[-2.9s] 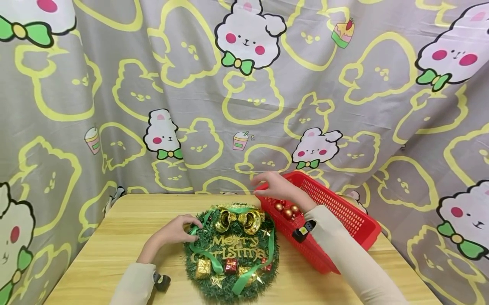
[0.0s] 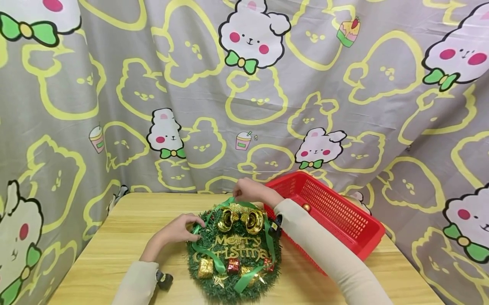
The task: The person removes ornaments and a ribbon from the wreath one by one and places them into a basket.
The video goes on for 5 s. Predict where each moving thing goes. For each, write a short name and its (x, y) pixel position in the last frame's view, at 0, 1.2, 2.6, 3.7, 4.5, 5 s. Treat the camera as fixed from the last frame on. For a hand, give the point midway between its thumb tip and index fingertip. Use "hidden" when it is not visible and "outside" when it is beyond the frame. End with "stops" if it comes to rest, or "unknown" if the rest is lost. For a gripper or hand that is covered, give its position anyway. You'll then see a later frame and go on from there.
green satin ribbon: (235, 200) (240, 190) (260, 191) (261, 167) (254, 151) (261, 184)
right hand: (235, 202) (234, 188) (259, 188) (261, 154) (254, 122) (260, 166)

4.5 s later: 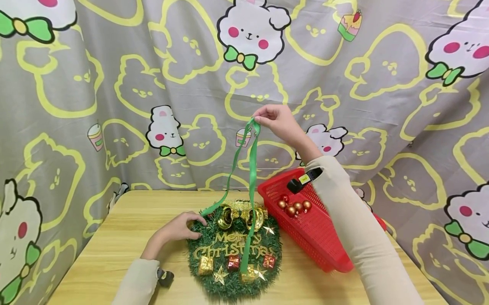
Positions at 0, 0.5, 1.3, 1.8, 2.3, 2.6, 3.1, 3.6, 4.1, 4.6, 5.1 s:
green satin ribbon: (254, 148) (260, 182) (305, 175) (307, 162) (311, 150) (314, 144) (317, 130) (330, 120) (335, 127) (340, 169) (329, 189)
right hand: (254, 119) (259, 164) (307, 157) (311, 137) (318, 119) (322, 109) (326, 95) (340, 75) (347, 88) (341, 136) (325, 158)

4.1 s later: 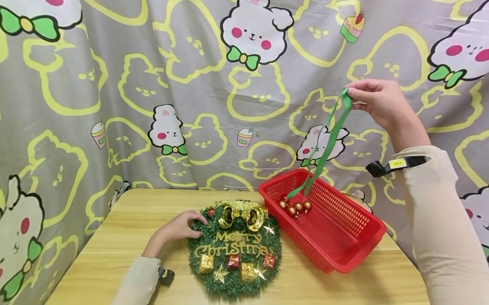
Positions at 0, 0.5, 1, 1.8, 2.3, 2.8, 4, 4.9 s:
green satin ribbon: (337, 128) (340, 170) (330, 189) (316, 200) (316, 210) (315, 217) (314, 224) (314, 225)
right hand: (349, 90) (342, 137) (326, 158) (317, 176) (327, 188) (325, 198) (309, 211) (308, 215)

